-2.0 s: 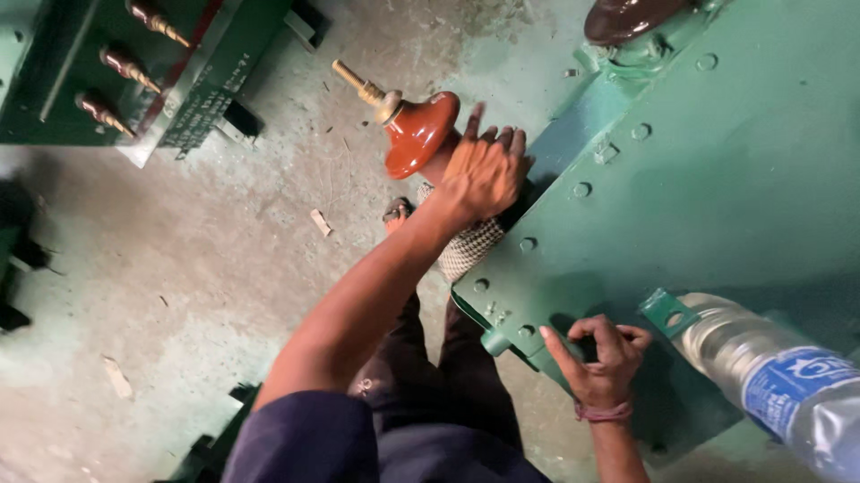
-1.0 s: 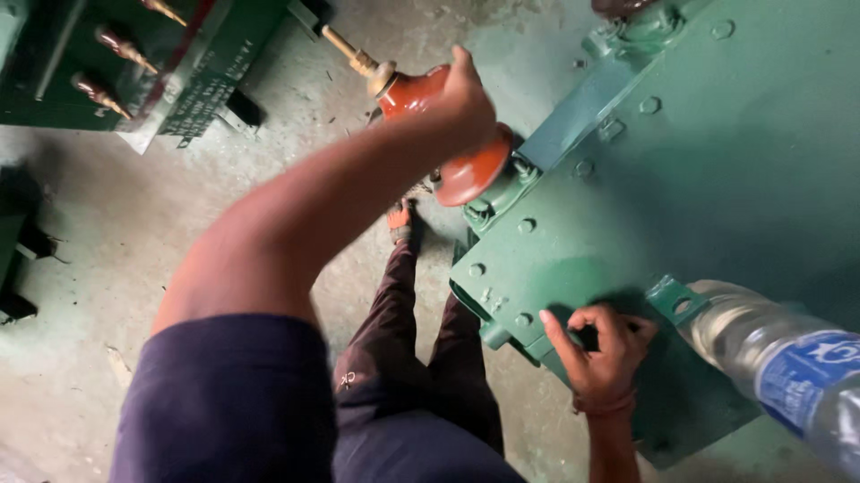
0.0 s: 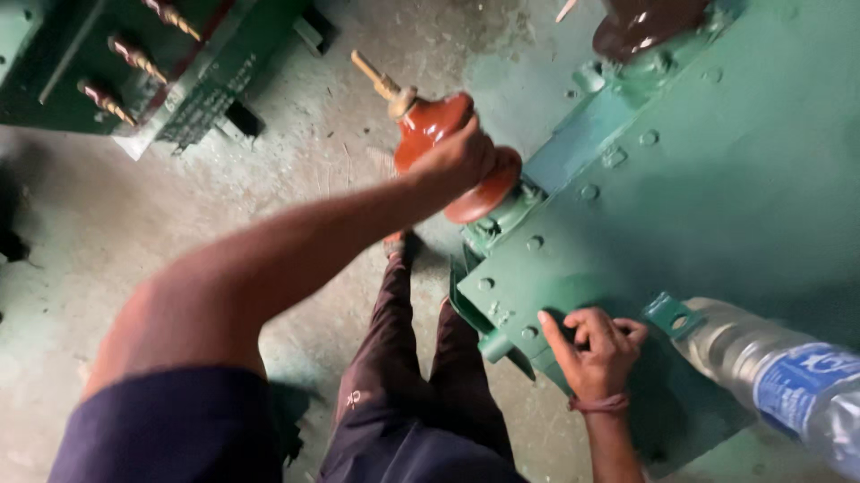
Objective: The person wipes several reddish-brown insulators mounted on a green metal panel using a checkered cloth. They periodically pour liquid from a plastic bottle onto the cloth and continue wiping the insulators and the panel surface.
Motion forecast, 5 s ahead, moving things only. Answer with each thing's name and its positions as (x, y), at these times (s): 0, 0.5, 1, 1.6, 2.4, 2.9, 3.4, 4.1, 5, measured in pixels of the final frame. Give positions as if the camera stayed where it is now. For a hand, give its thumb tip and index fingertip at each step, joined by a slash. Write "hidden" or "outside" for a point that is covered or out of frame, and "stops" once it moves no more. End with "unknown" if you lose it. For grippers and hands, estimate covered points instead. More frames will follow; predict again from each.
black-and-white checkered cloth: hidden (451, 212) (469, 225) (494, 241) (451, 196) (464, 200) (490, 211) (422, 200) (471, 216)
left hand: (482, 168)/(501, 137) (486, 187)/(504, 162) (500, 203)/(536, 169) (504, 195)/(518, 165) (446, 207)/(444, 182) (496, 152)/(440, 153) (488, 150)/(467, 150) (500, 199)/(507, 170) (484, 179)/(483, 161)
right hand: (545, 321)/(569, 333) (540, 318)/(568, 330) (554, 323)/(582, 344) (549, 314)/(575, 336) (563, 303)/(589, 321) (569, 303)/(593, 322) (575, 324)/(596, 340) (593, 329)/(613, 351) (604, 339)/(623, 359)

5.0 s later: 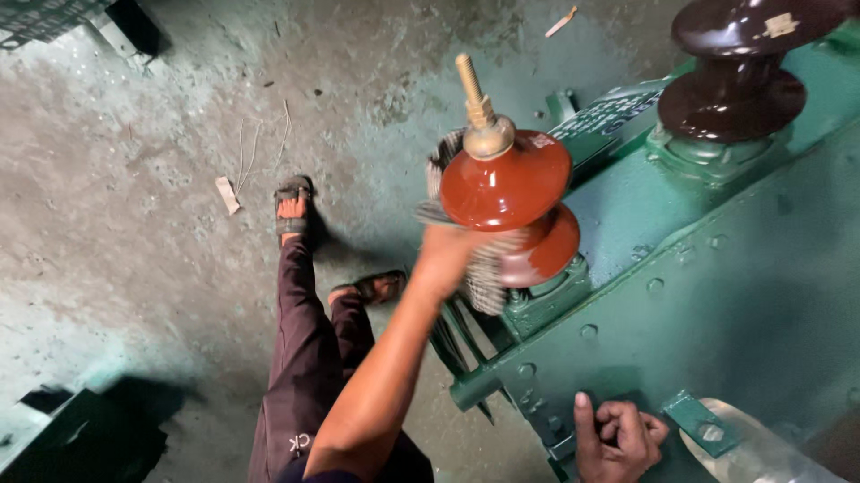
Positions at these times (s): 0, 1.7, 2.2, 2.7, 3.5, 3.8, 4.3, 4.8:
black-and-white checkered cloth: (473, 248) (384, 209) (371, 247) (538, 218) (501, 229) (511, 225) (436, 241) (477, 249)
left hand: (502, 214)/(494, 187) (457, 215)/(454, 196) (265, 242)/(254, 233) (513, 236)/(530, 197) (496, 216)/(524, 186) (484, 210)/(523, 177) (454, 227)/(504, 205) (478, 224)/(532, 209)

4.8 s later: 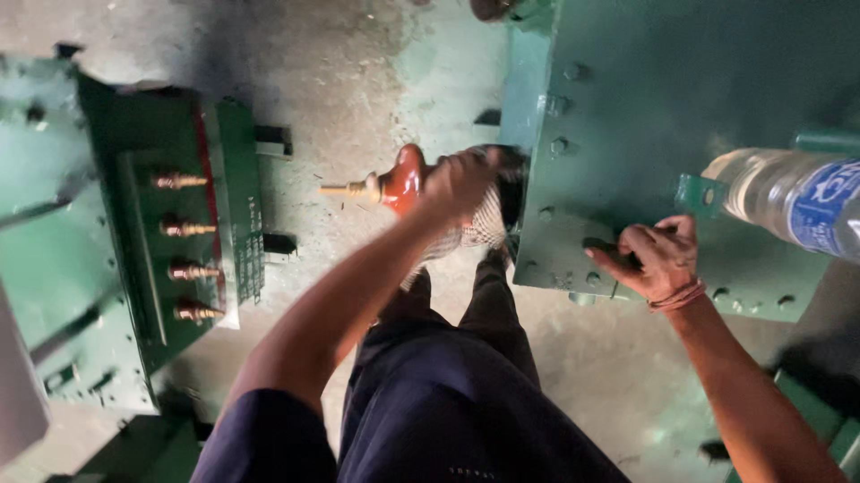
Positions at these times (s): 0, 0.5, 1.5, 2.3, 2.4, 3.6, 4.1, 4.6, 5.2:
black-and-white checkered cloth: (477, 215) (506, 299) (441, 251) (463, 225) (459, 229) (455, 220) (429, 206) (448, 231) (400, 206)
left hand: (461, 201)/(487, 152) (502, 357)/(520, 284) (491, 223)/(441, 204) (543, 173)/(477, 191) (522, 179)/(477, 183) (439, 221)/(446, 206) (460, 194)/(446, 174) (445, 219)/(435, 204) (471, 221)/(433, 208)
right hand: (593, 249)/(630, 257) (529, 291)/(520, 255) (580, 193)/(603, 178) (574, 190)/(608, 168) (567, 197)/(603, 173) (572, 200)/(615, 175) (571, 209)/(618, 183) (574, 210)/(617, 185) (575, 217)/(620, 192)

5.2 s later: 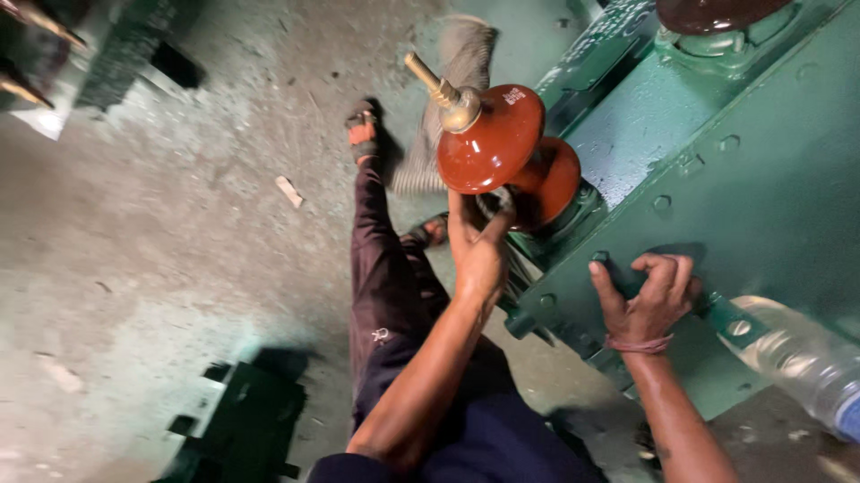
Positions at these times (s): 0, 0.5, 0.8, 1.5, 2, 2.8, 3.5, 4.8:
black-and-white checkered cloth: (437, 141) (426, 196) (429, 163) (448, 168) (461, 172) (375, 233) (423, 197) (449, 218)
left hand: (504, 210)/(468, 168) (494, 226)/(534, 178) (507, 183)/(529, 144) (501, 182)/(530, 145) (481, 162)/(495, 143) (372, 222)/(396, 223) (512, 141)/(517, 143) (431, 138)/(475, 142)
right hand: (590, 266)/(638, 268) (571, 259)/(618, 263) (567, 256)/(615, 262) (566, 257)/(615, 263) (564, 253)/(610, 259) (356, 269)/(378, 281) (403, 166)/(377, 173) (501, 162)/(428, 200)

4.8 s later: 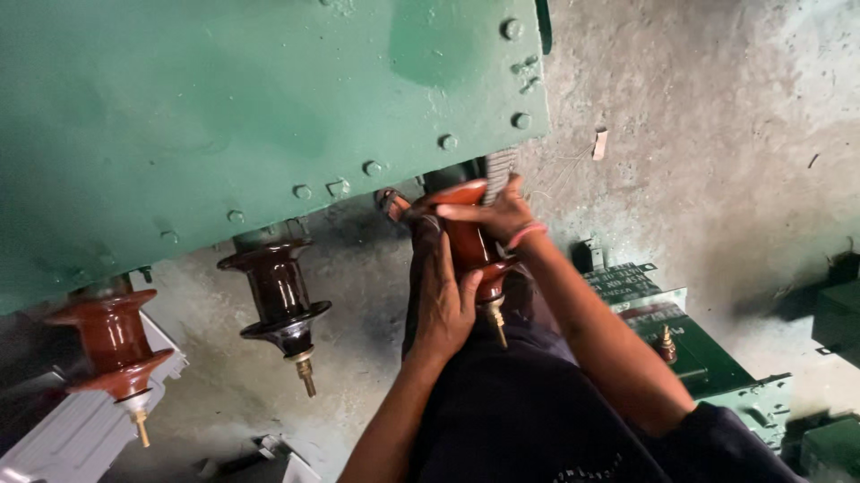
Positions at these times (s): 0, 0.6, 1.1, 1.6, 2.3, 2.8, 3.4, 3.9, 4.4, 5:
black-and-white checkered cloth: (500, 174) (468, 181) (333, 288) (435, 181) (400, 190) (385, 193) (390, 191) (395, 228) (401, 189) (464, 185)
left hand: (481, 270)/(447, 233) (451, 250)/(435, 229) (285, 292)/(298, 291) (445, 201)/(470, 179) (478, 206)/(488, 196) (485, 206)/(500, 196) (472, 215)/(489, 204) (389, 219)/(397, 227) (422, 199)/(441, 194) (429, 196)/(463, 190)
right hand: (438, 219)/(503, 185) (453, 233)/(517, 181) (326, 375)/(335, 321) (499, 224)/(539, 211) (501, 224)/(509, 213) (507, 225)/(513, 215) (512, 224)/(511, 213) (523, 220)/(516, 214) (525, 226)/(510, 230) (537, 216)/(517, 219)

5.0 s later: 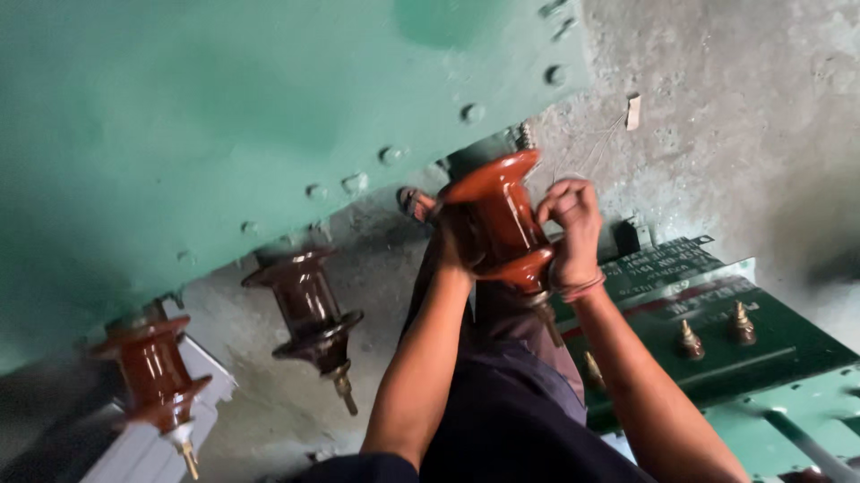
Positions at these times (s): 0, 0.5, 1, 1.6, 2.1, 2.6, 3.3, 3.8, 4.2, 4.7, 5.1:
black-and-white checkered cloth: (490, 168) (510, 178) (557, 110) (536, 127) (529, 191) (519, 166) (544, 183) (515, 175) (466, 199) (462, 247) (554, 189)
left hand: (453, 184)/(490, 173) (429, 221)/(458, 211) (450, 244)/(445, 236) (464, 238)/(457, 232) (458, 241)/(454, 236) (461, 245)/(449, 237) (547, 234)/(533, 207) (496, 208)/(504, 197) (586, 202)/(587, 201) (441, 265)/(443, 255) (475, 272)/(479, 264)
right hand: (578, 188)/(555, 195) (492, 190)/(468, 205) (479, 188)/(459, 202) (478, 211)/(461, 222) (480, 222)/(465, 233) (463, 226)/(450, 237) (536, 221)/(521, 225) (506, 198)/(535, 183) (588, 202)/(575, 179) (529, 170)/(493, 181) (600, 181)/(559, 209)

